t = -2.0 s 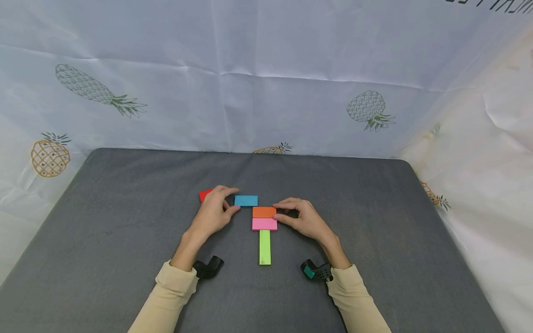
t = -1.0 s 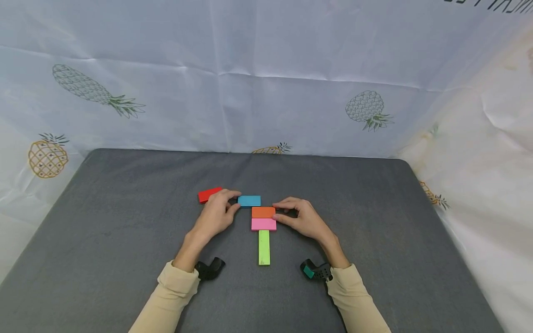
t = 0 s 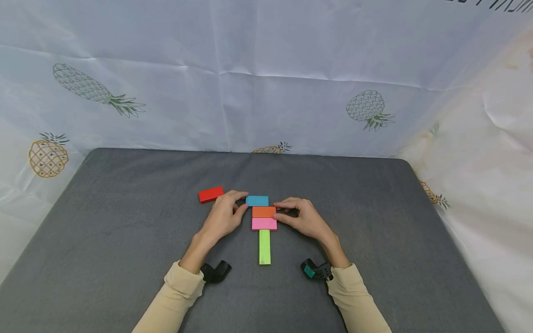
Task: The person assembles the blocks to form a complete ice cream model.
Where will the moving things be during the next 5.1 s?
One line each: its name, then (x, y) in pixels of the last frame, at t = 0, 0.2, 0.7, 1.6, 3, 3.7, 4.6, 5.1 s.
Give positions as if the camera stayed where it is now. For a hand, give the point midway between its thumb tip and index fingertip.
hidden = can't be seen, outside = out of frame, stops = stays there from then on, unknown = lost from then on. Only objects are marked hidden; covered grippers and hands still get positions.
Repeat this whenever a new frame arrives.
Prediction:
right hand: (272, 214) (273, 213) (272, 214) (273, 214) (276, 211) (273, 202) stops

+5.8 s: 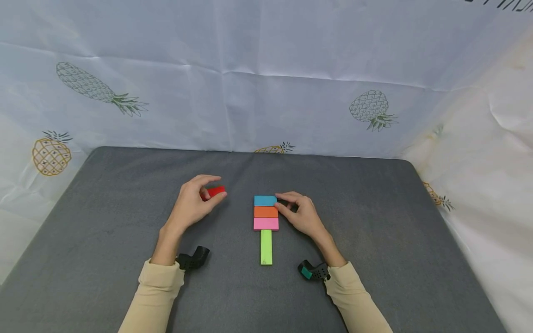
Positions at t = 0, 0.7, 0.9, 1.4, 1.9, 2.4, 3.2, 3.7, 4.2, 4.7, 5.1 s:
red rectangular block: (215, 192) (215, 192) (215, 192) (215, 192) (213, 194) (213, 194) (219, 193) (232, 193) (240, 191) (246, 189) (252, 190)
left hand: (220, 189) (210, 195) (210, 195) (208, 196) (204, 197) (204, 197) (210, 197) (224, 196) (233, 193) (239, 190) (244, 191)

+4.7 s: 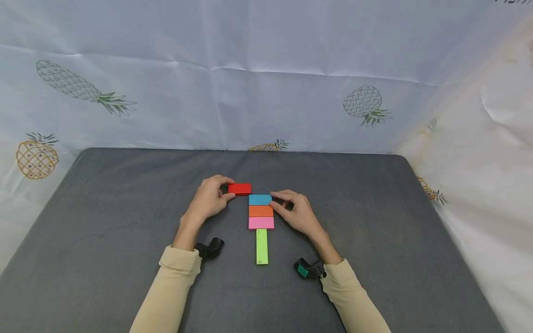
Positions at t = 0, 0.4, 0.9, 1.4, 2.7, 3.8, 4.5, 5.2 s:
red rectangular block: (240, 189) (245, 189) (247, 190) (247, 190) (255, 189) (259, 189) stops
left hand: (233, 190) (238, 191) (240, 191) (234, 190) (244, 190) (247, 190) stops

